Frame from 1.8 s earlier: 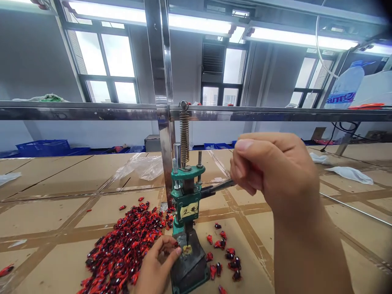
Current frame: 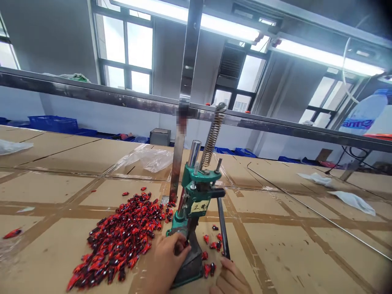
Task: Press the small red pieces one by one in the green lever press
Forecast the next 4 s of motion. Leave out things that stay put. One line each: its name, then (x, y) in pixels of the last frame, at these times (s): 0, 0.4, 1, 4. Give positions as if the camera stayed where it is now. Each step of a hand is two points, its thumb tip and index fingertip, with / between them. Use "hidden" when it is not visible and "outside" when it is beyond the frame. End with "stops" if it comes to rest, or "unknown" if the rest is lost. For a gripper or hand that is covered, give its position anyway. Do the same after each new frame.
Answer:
metal press lever with red grip: (253, 212) (257, 228) (238, 176) (237, 186)
left hand: (185, 250)/(183, 249) (181, 247)/(182, 247) (145, 253)/(150, 254) (154, 243)/(161, 232)

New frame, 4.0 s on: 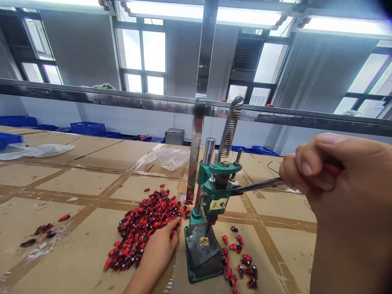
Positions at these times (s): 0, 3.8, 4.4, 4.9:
metal press lever with red grip: (269, 184) (270, 166) (271, 187) (272, 207)
left hand: (176, 233)/(182, 224) (202, 240)/(204, 237) (205, 239)/(205, 239) (199, 244)/(202, 245)
right hand: (312, 141)/(336, 175) (276, 111)/(270, 142) unknown

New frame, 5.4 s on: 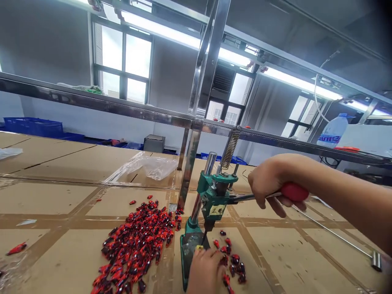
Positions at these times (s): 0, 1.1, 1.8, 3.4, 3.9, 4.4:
metal press lever with red grip: (260, 196) (259, 194) (254, 182) (243, 177) stops
left hand: (218, 265)/(222, 260) (197, 247)/(195, 243) (198, 246)/(195, 243) unknown
right hand: (255, 215)/(281, 212) (259, 201)/(275, 204) (251, 190)/(263, 185) (238, 167)/(242, 171) (236, 163)/(239, 167) (237, 163)/(238, 165)

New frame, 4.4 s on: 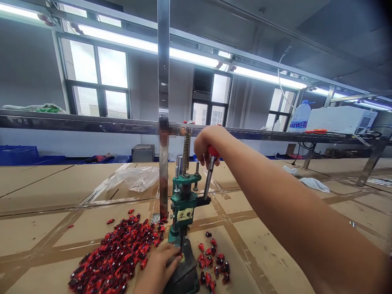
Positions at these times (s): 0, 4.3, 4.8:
metal press lever with red grip: (209, 175) (216, 215) (204, 174)
left hand: (179, 255)/(183, 255) (179, 262)/(180, 265) (135, 283)/(137, 277)
right hand: (200, 164)/(203, 166) (221, 198)/(233, 216) (197, 141)/(198, 145)

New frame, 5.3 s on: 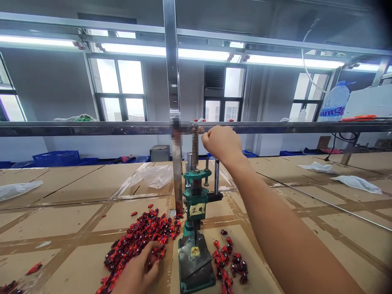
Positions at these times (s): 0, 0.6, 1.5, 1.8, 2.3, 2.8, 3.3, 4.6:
metal press lever with red grip: (217, 171) (217, 171) (222, 198) (226, 214) (214, 169) (217, 171) stops
small red and black piece: hidden hidden hidden hidden hidden hidden (158, 269) (195, 249)
left hand: (160, 260)/(164, 254) (194, 249)/(194, 240) (196, 254)/(195, 249) (193, 252)/(194, 251) (153, 272)/(147, 276) (134, 289)/outside (160, 273)/(158, 264) (190, 251)/(195, 249)

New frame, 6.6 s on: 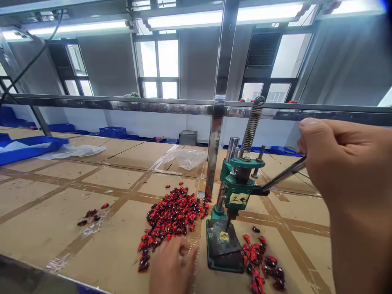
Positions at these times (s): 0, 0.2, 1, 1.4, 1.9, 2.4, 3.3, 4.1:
metal press lever with red grip: hidden hidden hidden (298, 166) (295, 162) (266, 225) (275, 158) (275, 160)
small red and black piece: hidden (158, 261) (205, 230) (225, 231) (224, 231) (224, 229) hidden hidden
left hand: (197, 249)/(191, 254) (159, 261)/(159, 252) (206, 234)/(203, 225) (223, 233)/(226, 230) (223, 233)/(225, 229) (225, 233)/(225, 230) (158, 265)/(165, 259) (152, 242)/(156, 248)

